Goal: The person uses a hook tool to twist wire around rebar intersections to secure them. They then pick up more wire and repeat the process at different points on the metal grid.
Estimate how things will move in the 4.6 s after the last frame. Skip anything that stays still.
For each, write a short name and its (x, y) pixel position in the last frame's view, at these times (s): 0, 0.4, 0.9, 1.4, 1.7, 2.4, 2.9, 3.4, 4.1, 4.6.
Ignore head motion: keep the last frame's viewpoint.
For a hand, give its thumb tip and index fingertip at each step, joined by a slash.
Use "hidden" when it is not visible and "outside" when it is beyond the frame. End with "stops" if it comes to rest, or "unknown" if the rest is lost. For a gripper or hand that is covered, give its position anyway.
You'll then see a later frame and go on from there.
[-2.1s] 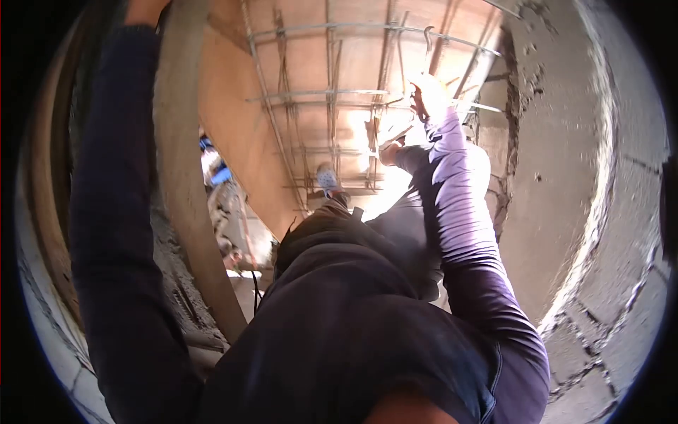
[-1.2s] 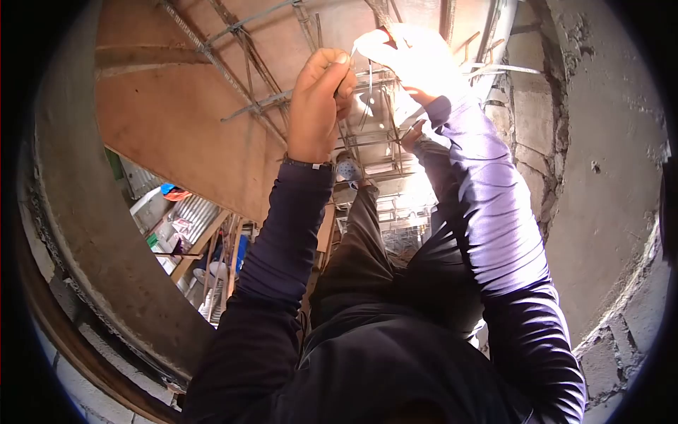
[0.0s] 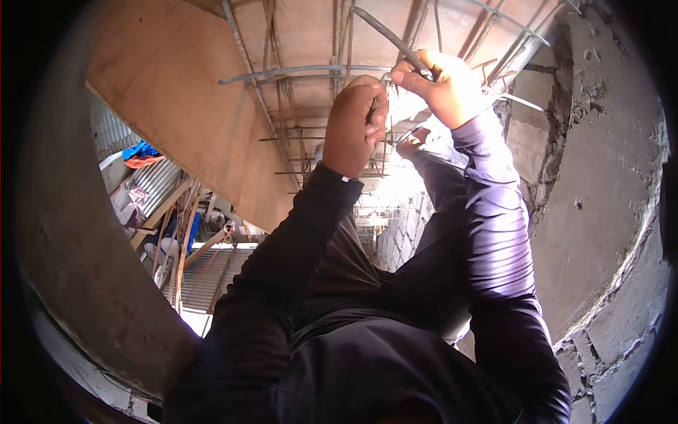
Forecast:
metal rebar hook tool: (408, 55) (419, 60) (416, 57) (389, 59) (419, 49) (431, 53) (433, 62) (429, 69) (388, 94) (388, 100)
folded piece of tie wire: (386, 78) (396, 79) (394, 82) (372, 82) (401, 79) (412, 82) (408, 39) (403, 57) (350, 76) (350, 79)
left hand: (373, 88)/(382, 99) (393, 93)/(394, 99) (346, 86)/(365, 95) (374, 82)/(386, 97) (399, 86)/(402, 99) (404, 85)/(398, 94) (395, 39)/(405, 66) (387, 99)/(391, 106) (342, 71)/(347, 80) (343, 69)/(346, 75)
right hand: (397, 76)/(403, 69) (411, 77)/(416, 70) (408, 73)/(406, 71) (369, 71)/(384, 82) (394, 56)/(402, 62) (414, 64)/(419, 83) (435, 44)/(433, 73) (422, 60)/(413, 83) (387, 100)/(386, 89) (388, 107)/(387, 99)

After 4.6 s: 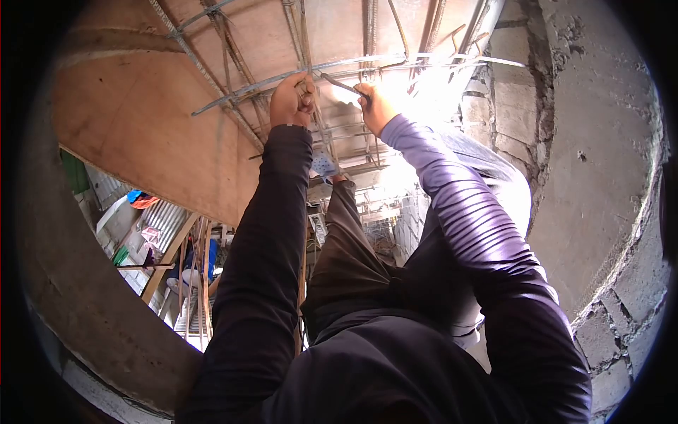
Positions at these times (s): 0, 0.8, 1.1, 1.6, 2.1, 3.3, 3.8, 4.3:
metal rebar hook tool: (355, 91) (353, 92) (347, 103) (329, 106) (326, 126) (334, 98) (325, 130) (332, 123)
folded piece of tie wire: (310, 81) (323, 48) (327, 50) (331, 50) (333, 46) (328, 47) (329, 44) (323, 52)
left hand: (301, 72)/(305, 78) (308, 87)/(309, 87) (312, 90)/(314, 90) (308, 84)/(318, 89) (304, 85)/(321, 87) (310, 76)/(313, 93) (312, 81)/(308, 93) (312, 83)/(311, 92)
right hand: (357, 98)/(354, 91) (360, 91)/(359, 110) (347, 99)/(334, 108) (334, 116)/(337, 114) (316, 136)/(317, 146) (337, 129)/(349, 109) (328, 135)/(338, 136) (333, 117)/(328, 131)

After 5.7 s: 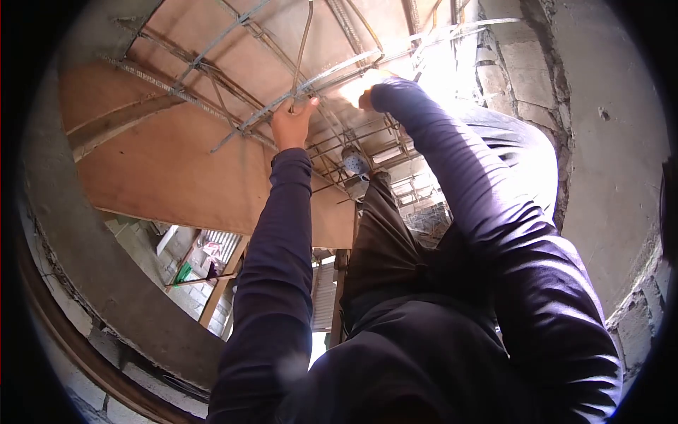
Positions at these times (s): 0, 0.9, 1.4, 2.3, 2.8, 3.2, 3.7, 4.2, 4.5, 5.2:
metal rebar hook tool: hidden (392, 7) (351, 14) (352, 13) (336, 45) (356, 100) (340, 114) (336, 116) (332, 117) (319, 121)
folded piece of tie wire: (300, 61) (310, 55) (309, 65) (316, 66) (314, 68) (309, 57) (298, 56) (297, 56) (296, 58) (295, 67)
left hand: (317, 101)/(298, 106) (304, 102)/(280, 97) (314, 87)/(293, 91) (312, 81)/(300, 78) (305, 74)/(300, 81) (307, 66)/(304, 74) (298, 58)/(293, 73) stops
right hand: (362, 96)/(369, 93) (383, 18)/(368, 9) (346, 25)/(363, 40) (348, 20)/(354, 31) (350, 63)/(342, 59) (363, 105)/(362, 113) (342, 111)/(338, 121) (340, 117)/(333, 126) (336, 116)/(329, 126) (326, 121)/(330, 134)

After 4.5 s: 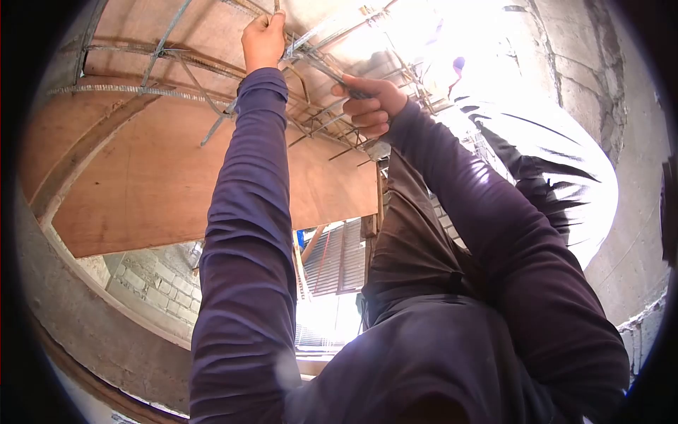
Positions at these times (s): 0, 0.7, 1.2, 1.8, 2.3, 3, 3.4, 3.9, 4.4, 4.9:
metal rebar hook tool: (341, 81) (324, 88) (329, 75) (343, 34) (329, 43) (320, 31) (313, 31) (310, 28) hidden hidden
folded piece of tie wire: (278, 11) (277, 22) (270, 31) (265, 40) (266, 26) (266, 26) (266, 26) (266, 34) (279, 33) (276, 24)
left hand: (282, 13)/(282, 28) (285, 13)/(285, 29) (275, 14)/(281, 24) (267, 18)/(275, 26) (242, 12)/(245, 23) (202, 84)/(225, 95) (258, 58)/(281, 65) (267, 66)/(284, 73) (306, 89)/(288, 87) (309, 71)/(302, 77)
right hand: (347, 78)/(339, 93) (333, 86)/(342, 105) (326, 84)/(341, 102) (343, 42)/(358, 41) (326, 42)/(350, 51) (290, 61)/(323, 55) (284, 58)/(314, 53) (279, 47)/(316, 48) unknown

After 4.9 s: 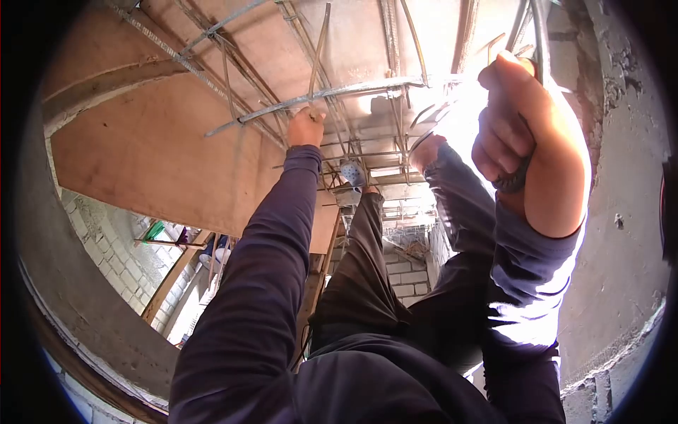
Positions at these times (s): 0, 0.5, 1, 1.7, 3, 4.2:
metal rebar hook tool: (540, 58) (361, 58) (314, 51) (306, 55) (295, 49) (297, 47)
folded piece of tie wire: (317, 64) (321, 74) (322, 74) (319, 59) (315, 50) (317, 49)
left hand: (322, 114)/(314, 116) (313, 128)/(309, 132) (331, 122)/(329, 127) (337, 130)/(339, 129) (349, 113)/(354, 115) (346, 102)/(350, 104)
right hand: (511, 63)/(482, 85) (353, 71)/(369, 71) (303, 62)/(328, 66) (303, 64)/(320, 66) (296, 59)/(305, 57) (292, 57)/(303, 54)

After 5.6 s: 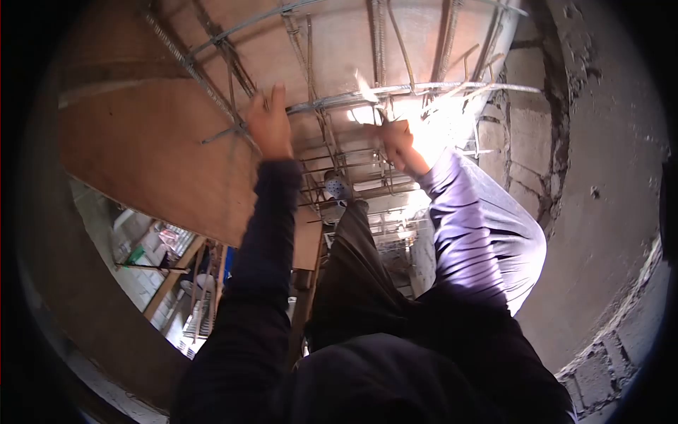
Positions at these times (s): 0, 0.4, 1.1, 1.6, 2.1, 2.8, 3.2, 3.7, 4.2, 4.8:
metal rebar hook tool: (377, 108) (345, 145) (341, 134) (346, 131) (344, 124) (350, 133) (393, 154) (360, 208) (366, 217) (405, 124)
folded piece of tie wire: (308, 74) (313, 53) (307, 49) (309, 47) (305, 49) (302, 50) (308, 67) (306, 72) (308, 70) (315, 69)
left hand: (280, 87)/(280, 97) (319, 60)/(311, 76) (312, 58)/(305, 74) (313, 57)/(311, 72) (308, 57)/(302, 75) (308, 58)/(305, 71) (306, 58)/(307, 69) (308, 59)/(300, 70) (308, 62)/(299, 71) (277, 62)/(284, 70)
right hand: (367, 131)/(370, 135) (330, 146)/(328, 155) (315, 132)/(315, 126) (322, 129)/(323, 129) (328, 124)/(324, 129) (338, 136)/(336, 145) (389, 173)/(405, 180) (364, 228)/(388, 218) (377, 239)/(397, 230) (404, 164)/(418, 152)

